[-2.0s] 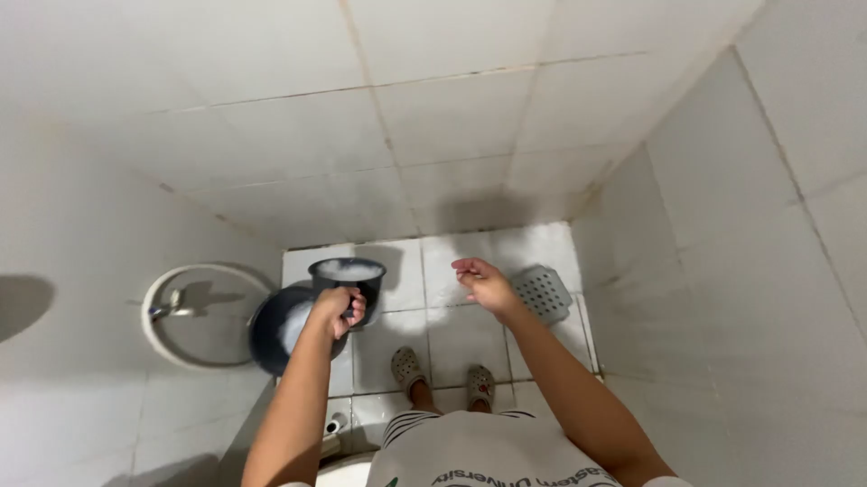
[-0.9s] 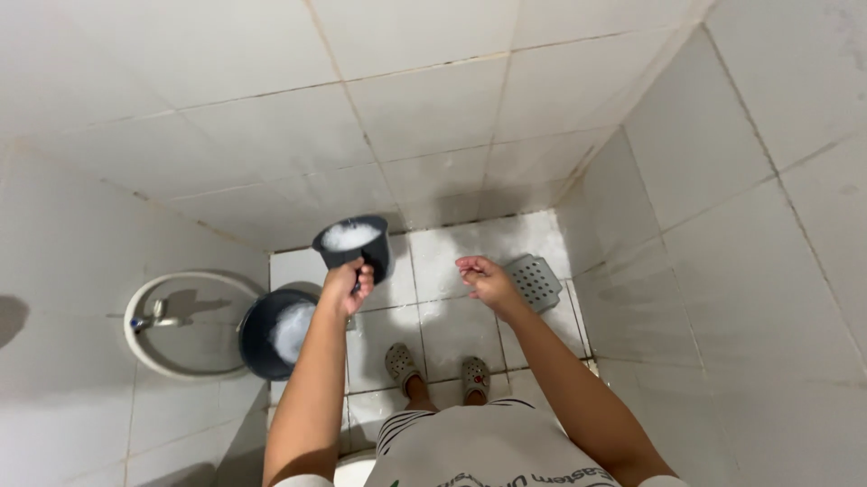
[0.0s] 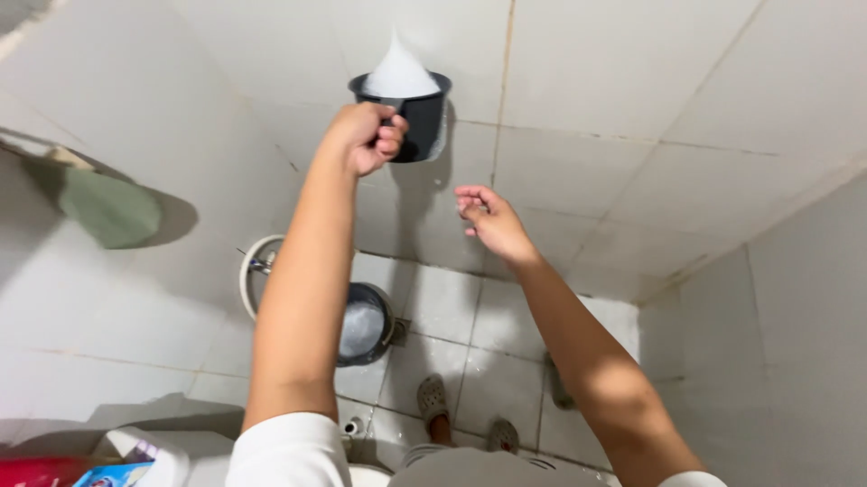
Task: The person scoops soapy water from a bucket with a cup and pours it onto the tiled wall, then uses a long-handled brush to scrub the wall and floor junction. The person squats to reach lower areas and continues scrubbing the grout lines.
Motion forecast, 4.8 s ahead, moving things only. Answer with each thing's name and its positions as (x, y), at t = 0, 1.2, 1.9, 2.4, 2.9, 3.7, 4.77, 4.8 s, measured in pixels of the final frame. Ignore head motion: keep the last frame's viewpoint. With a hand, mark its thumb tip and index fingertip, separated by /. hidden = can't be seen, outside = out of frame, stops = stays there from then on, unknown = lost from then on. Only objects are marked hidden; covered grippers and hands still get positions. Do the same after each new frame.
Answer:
black plastic dipper cup with handle: (402, 112) (425, 146) (443, 286) (408, 339) (434, 256) (332, 329) (359, 318) (358, 317)
left hand: (389, 112)/(389, 117) (437, 165)/(440, 173) (429, 309)/(444, 308) (456, 330)/(454, 330) (463, 270)/(462, 267) (348, 343)/(352, 354) (368, 339)/(373, 345) (367, 339)/(371, 345)
right hand: (466, 209)/(458, 197) (487, 250)/(480, 239) (509, 320)/(503, 314) (533, 341)/(528, 337) (528, 337)/(524, 334) (401, 324)/(398, 323) (409, 317)/(405, 316) (410, 316)/(405, 314)

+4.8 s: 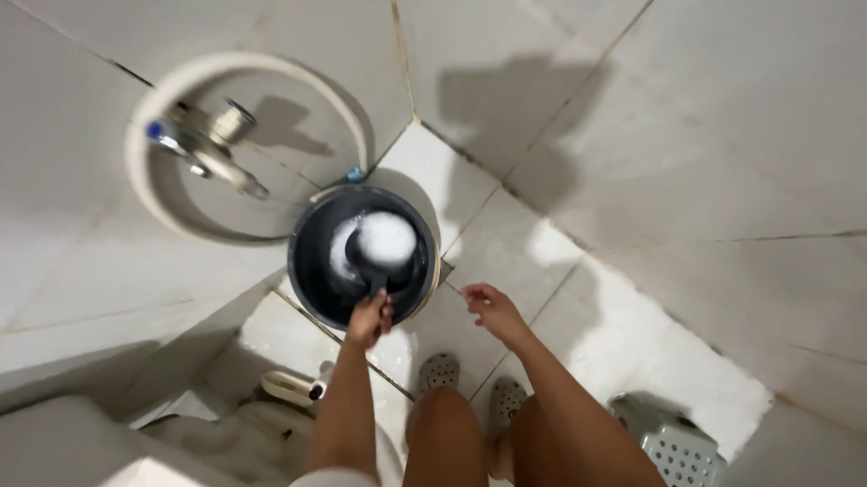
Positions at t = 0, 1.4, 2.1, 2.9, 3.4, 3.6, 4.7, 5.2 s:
black plastic dipper cup with handle: (382, 246) hidden (389, 384) hidden (415, 333) (361, 405) (387, 314) (344, 284)
right hand: (471, 307)/(463, 296) outside (711, 445)/(677, 412) (671, 343)/(644, 307) (635, 411)/(609, 383) (633, 423)/(608, 394) (546, 409)/(532, 394) (459, 330)/(452, 325)

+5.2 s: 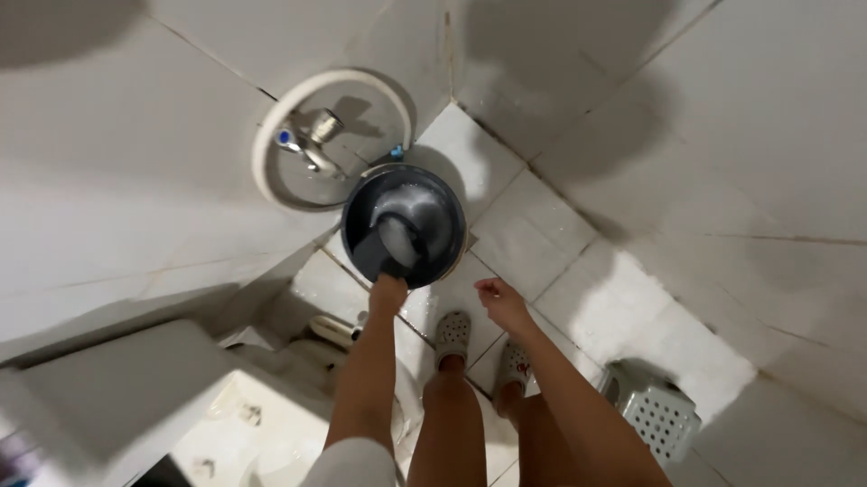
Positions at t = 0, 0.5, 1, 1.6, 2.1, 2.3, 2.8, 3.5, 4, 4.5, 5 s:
black plastic dipper cup with handle: (386, 248) (392, 233) (422, 217) (433, 287) (400, 184) outside (311, 287) (339, 192) (370, 291) (325, 310) (222, 338)
left hand: (401, 277)/(395, 284) (409, 255)/(394, 252) (419, 236)/(424, 251) (421, 344)/(429, 346) (387, 261)/(406, 307) (184, 113)/(233, 134) (302, 355)/(323, 367) (356, 237)/(365, 252) (367, 344)/(377, 356) (323, 337)/(332, 364) (230, 368)/(243, 383)
right hand: (481, 293)/(476, 288) (472, 272)/(468, 268) (486, 268)/(481, 263) (489, 298)/(480, 291) (528, 310)/(513, 286) (536, 320)/(519, 294) (521, 345)/(506, 327) (501, 354)/(487, 337) (506, 357)/(493, 341) (460, 366)/(446, 348) (459, 376)/(445, 357)

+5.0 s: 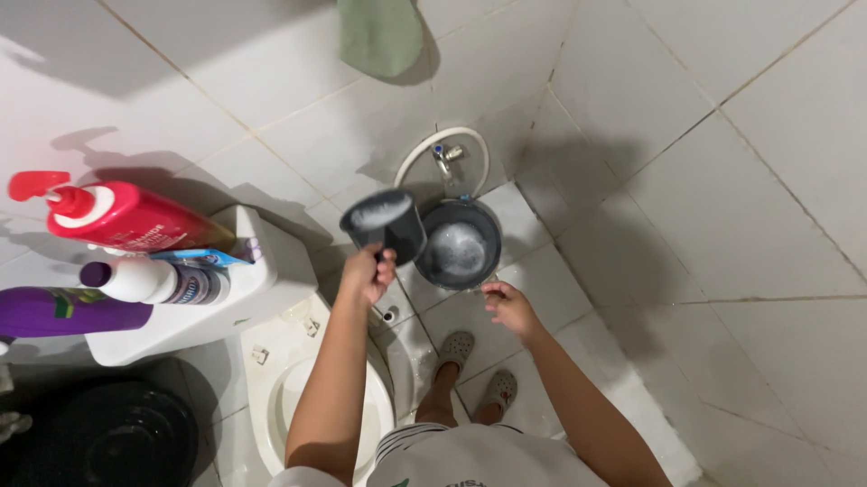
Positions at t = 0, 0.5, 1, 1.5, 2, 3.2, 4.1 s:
black plastic dipper cup with handle: (383, 226) (442, 273) (446, 250) (447, 247) (472, 278) (391, 276) (366, 307)
dark bucket of soapy water: (457, 245) (457, 245) (457, 245) (458, 249) (474, 277) (485, 276) (485, 276)
left hand: (378, 244)/(382, 253) (433, 296)/(440, 297) (452, 272)/(454, 283) (449, 272)/(441, 268) (488, 306)/(483, 308) (406, 292)/(409, 300) (382, 336)/(382, 341)
right hand: (490, 298)/(483, 290) (487, 307)/(483, 304) (491, 288)/(503, 277) (489, 277)/(496, 277) (507, 301)/(513, 301) (460, 284)/(457, 283) (450, 302)/(447, 299)

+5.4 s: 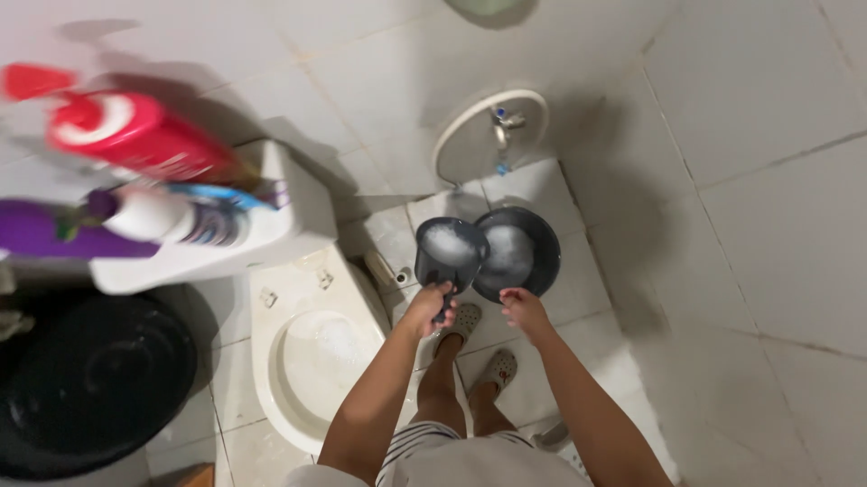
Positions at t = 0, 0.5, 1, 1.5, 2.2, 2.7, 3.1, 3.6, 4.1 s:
black plastic dipper cup with handle: (451, 253) (487, 263) (489, 251) (513, 264) (458, 282) (458, 196) (452, 217) (405, 286) (415, 164)
left hand: (448, 282)/(451, 292) (486, 294)/(478, 291) (493, 284)/(486, 275) (512, 289)/(508, 291) (458, 319)/(455, 324) (466, 206)/(465, 209) (450, 256)/(446, 261) (431, 271)/(431, 271) (432, 190)/(434, 198)
right hand: (505, 297)/(501, 295) (535, 307)/(537, 302) (538, 291)/(554, 288) (538, 292)/(558, 286) (512, 295)/(513, 286) (520, 281)/(517, 277) (518, 291)/(515, 288) (521, 292)/(518, 288) (527, 286)/(524, 281)

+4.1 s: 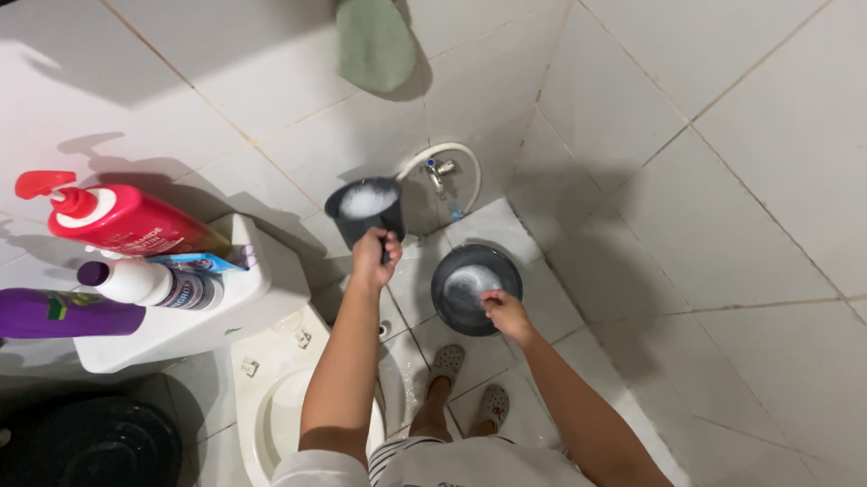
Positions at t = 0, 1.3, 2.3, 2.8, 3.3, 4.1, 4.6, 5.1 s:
black plastic dipper cup with handle: (367, 212) (472, 295) (450, 289) (433, 286) (433, 286) (433, 286) hidden hidden
dark bucket of soapy water: (475, 289) (475, 289) (459, 274) (432, 270) (432, 270) (432, 270) (432, 270) hidden
left hand: (384, 230)/(386, 236) (468, 314)/(459, 313) (454, 307)/(448, 308) (436, 314)/(417, 295) (431, 353)/(411, 337) outside outside outside
right hand: (483, 301)/(481, 298) (491, 327)/(489, 328) (481, 319)/(500, 302) (462, 330)/(468, 311) (457, 333)/(452, 323) (284, 441)/(271, 439) (27, 414)/(8, 411) outside

